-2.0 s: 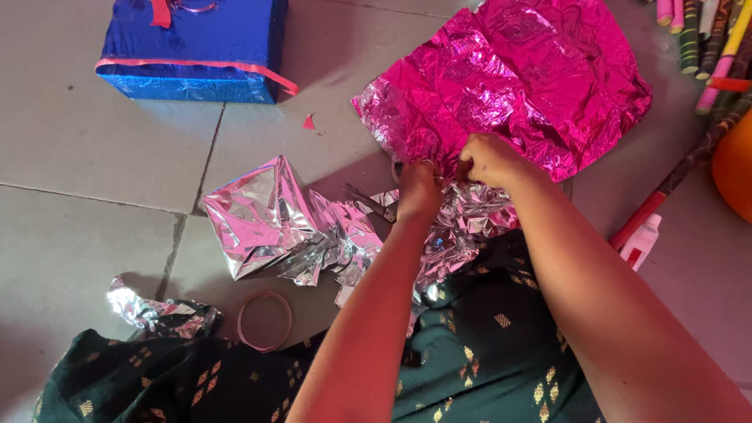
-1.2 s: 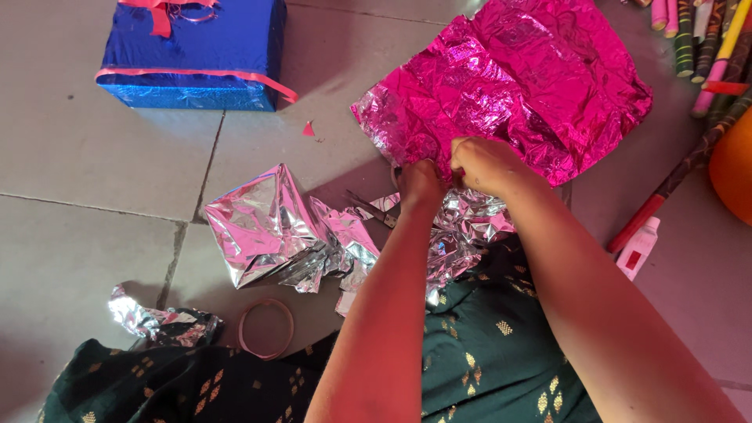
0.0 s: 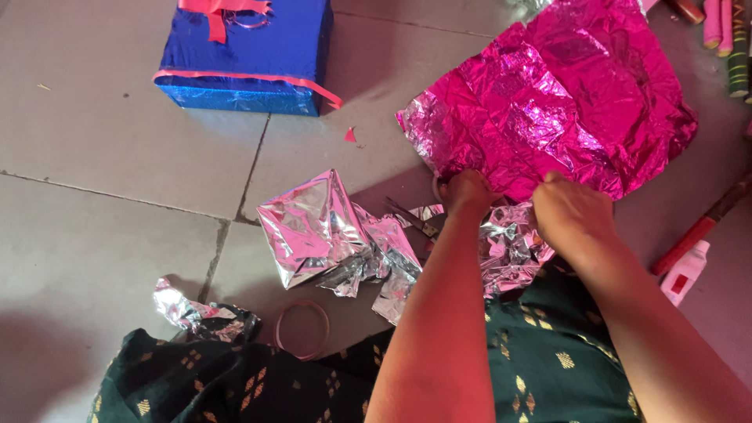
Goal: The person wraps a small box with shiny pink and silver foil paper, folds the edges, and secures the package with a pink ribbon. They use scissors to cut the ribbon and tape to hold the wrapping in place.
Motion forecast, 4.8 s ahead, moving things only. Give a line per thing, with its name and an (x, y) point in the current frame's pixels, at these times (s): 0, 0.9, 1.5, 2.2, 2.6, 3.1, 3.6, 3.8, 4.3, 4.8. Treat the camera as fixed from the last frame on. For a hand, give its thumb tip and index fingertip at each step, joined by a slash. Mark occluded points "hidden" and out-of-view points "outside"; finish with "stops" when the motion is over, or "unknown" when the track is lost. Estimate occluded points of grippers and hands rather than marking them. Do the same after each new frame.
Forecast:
small box wrapped in silver-pink foil: (315, 229) (315, 229) (315, 229) (315, 229) (315, 229) (315, 229) (315, 240) (318, 238) (328, 233) (336, 218)
strip of clear tape: hidden (570, 242) (499, 279) (356, 354) (298, 335) (285, 275) (298, 265) (300, 267) (312, 264) hidden
left hand: (504, 199)/(485, 193) (488, 196)/(480, 192) (511, 203)/(490, 175) (337, 354)/(336, 320) (240, 328)/(242, 310) (216, 268)/(200, 264) (231, 273)/(226, 265) (242, 270)/(239, 259) (268, 261)/(264, 260) (298, 249)/(297, 247)
right hand: (548, 221)/(548, 211) (612, 283)/(597, 271) (702, 315)/(659, 297) (379, 359)/(384, 353) (338, 332)/(342, 331) (322, 269)/(338, 262) (341, 254)/(365, 248) (339, 262)/(363, 250) (341, 263)/(374, 253) (335, 258)/(366, 247)

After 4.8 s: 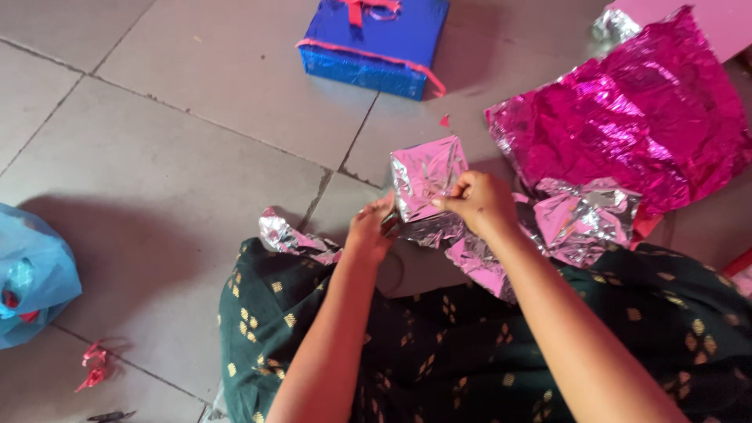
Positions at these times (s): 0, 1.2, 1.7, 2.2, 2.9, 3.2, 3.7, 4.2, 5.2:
small box wrapped in silver-pink foil: (428, 182) (436, 184) (430, 167) (455, 182) (422, 192) (426, 185) (425, 185) (436, 188) (444, 194)
left hand: (388, 203)/(385, 203) (445, 226)/(432, 131) (432, 178)/(389, 93) (429, 232)/(389, 169) (419, 229)/(405, 192) (435, 226)/(413, 170) (398, 171)/(380, 157) (402, 181)/(405, 189) (426, 175)/(432, 184)
right hand: (435, 205)/(460, 201) (459, 238)/(466, 210) (518, 185)/(539, 171) (488, 212)/(501, 156) (472, 192)/(476, 158) (415, 206)/(422, 190) (407, 227)/(434, 192) (404, 197)/(410, 190) (421, 195)/(432, 181)

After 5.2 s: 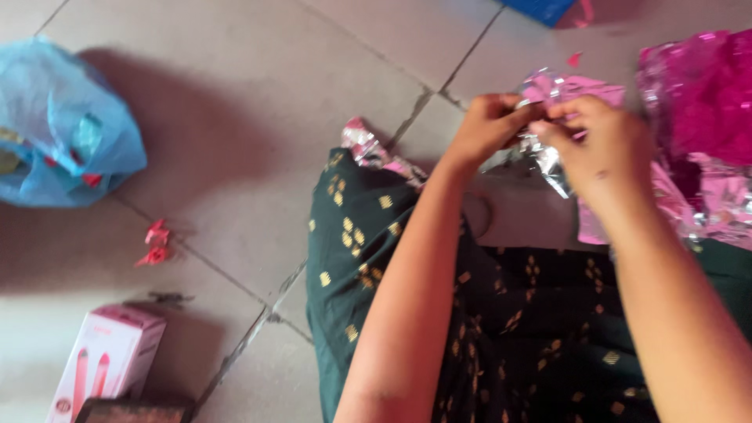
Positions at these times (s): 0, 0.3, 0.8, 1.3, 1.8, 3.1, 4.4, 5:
small box wrapped in silver-pink foil: (558, 132) (548, 128) (561, 125) (534, 125) (519, 114) (576, 132) (597, 139) (589, 132)
small silver foil scrap: hidden (550, 136) (493, 220) (745, 111) (713, 90) stops
left hand: (535, 108)/(538, 120) (543, 105)/(541, 117) (534, 87)/(524, 111) (449, 91)/(457, 105) (484, 171)/(482, 97) (522, 139)/(549, 77) (597, 148)/(606, 131) (585, 117)/(586, 113)
right hand: (536, 127)/(554, 111) (545, 127)/(553, 123) (505, 243)/(512, 232) outside (587, 140)/(533, 112) (660, 117)/(639, 100) (615, 140)/(602, 122) (599, 142)/(597, 129)

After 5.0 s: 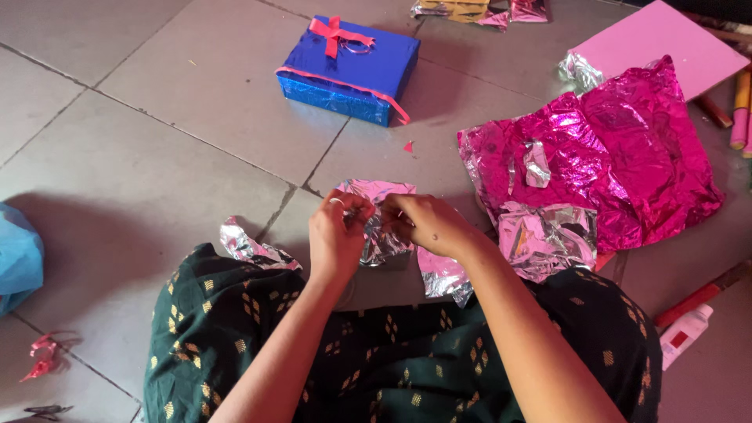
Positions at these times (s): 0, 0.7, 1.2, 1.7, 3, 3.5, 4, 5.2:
small box wrapped in silver-pink foil: (378, 221) (381, 224) (360, 223) (367, 224) (357, 227) (368, 231) (357, 234) (366, 253)
left hand: (366, 211)/(365, 208) (373, 205)/(373, 200) (301, 220)/(314, 181) (345, 225)/(351, 218) (318, 251)/(317, 163) (351, 212)/(352, 209) (327, 212)/(331, 208) (344, 237)/(345, 235)
right hand: (392, 227)/(390, 217) (412, 220)/(404, 208) (380, 244)/(386, 230) (364, 234)/(373, 224) (373, 206)/(373, 199) (370, 211)/(375, 207) (377, 212)/(381, 208) (377, 225)/(372, 220)

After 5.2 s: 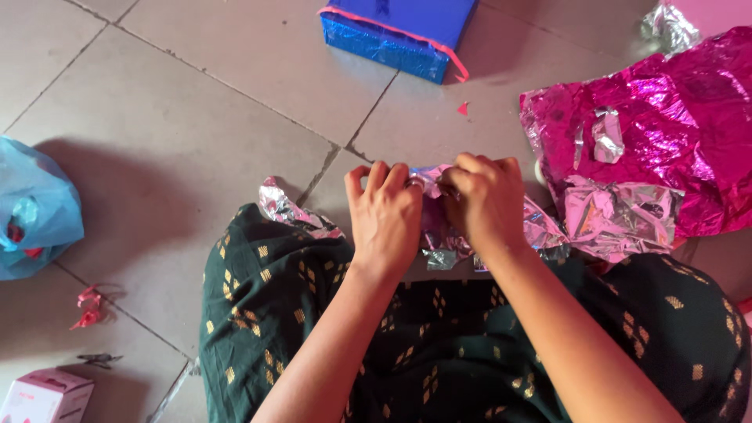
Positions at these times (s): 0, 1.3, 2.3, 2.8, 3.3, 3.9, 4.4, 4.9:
small box wrapped in silver-pink foil: (435, 221) (449, 229) (453, 224) (445, 226) (447, 227) (451, 233) (448, 231) (455, 237)
strip of clear tape: hidden hidden hidden (452, 166) (443, 169) (438, 162) (430, 165) (445, 170)
left hand: (412, 202)/(412, 200) (409, 209)/(410, 202) (419, 227)/(417, 221) (418, 223)/(415, 220) (410, 234)/(406, 229) (381, 212)/(392, 171) (460, 264)/(409, 179) (460, 273)/(424, 185)
right hand: (447, 190)/(442, 184) (432, 196)/(429, 188) (456, 157)/(456, 155) (462, 149)/(461, 150) (464, 147)/(464, 150) (460, 139)/(455, 139) (431, 149)/(435, 126) (446, 146)/(440, 127)

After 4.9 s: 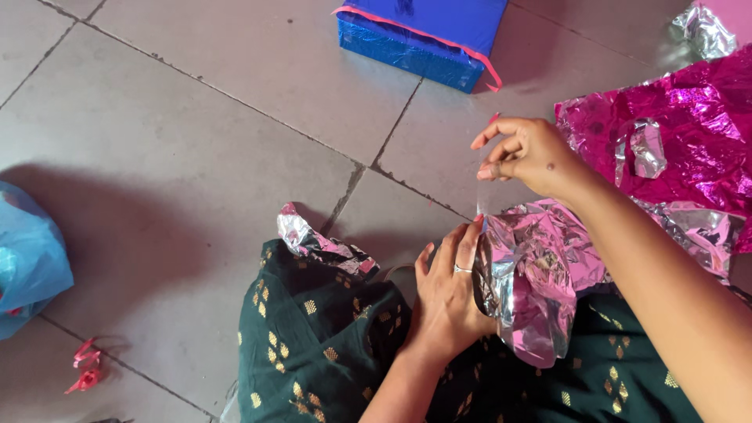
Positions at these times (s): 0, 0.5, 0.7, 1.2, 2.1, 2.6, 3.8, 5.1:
small box wrapped in silver-pink foil: (517, 282) (522, 293) (524, 292) (516, 288) (556, 274) (529, 273) (525, 275) (510, 270)
strip of clear tape: (483, 197) (541, 120) (589, 184) hidden hidden hidden hidden hidden
left hand: (515, 317)/(472, 219) (520, 325)/(475, 225) (509, 340)/(457, 221) (417, 288)/(434, 228) (535, 304)/(537, 302) (521, 267)/(525, 257) (514, 250)/(497, 239) (511, 249)/(496, 238)
right hand: (485, 172)/(478, 151) (567, 105)/(554, 95) (664, 140)/(614, 133) (590, 214)/(534, 208) (582, 218)/(541, 213) (597, 209)/(557, 198) (561, 265)/(568, 201) (525, 252)/(521, 216)

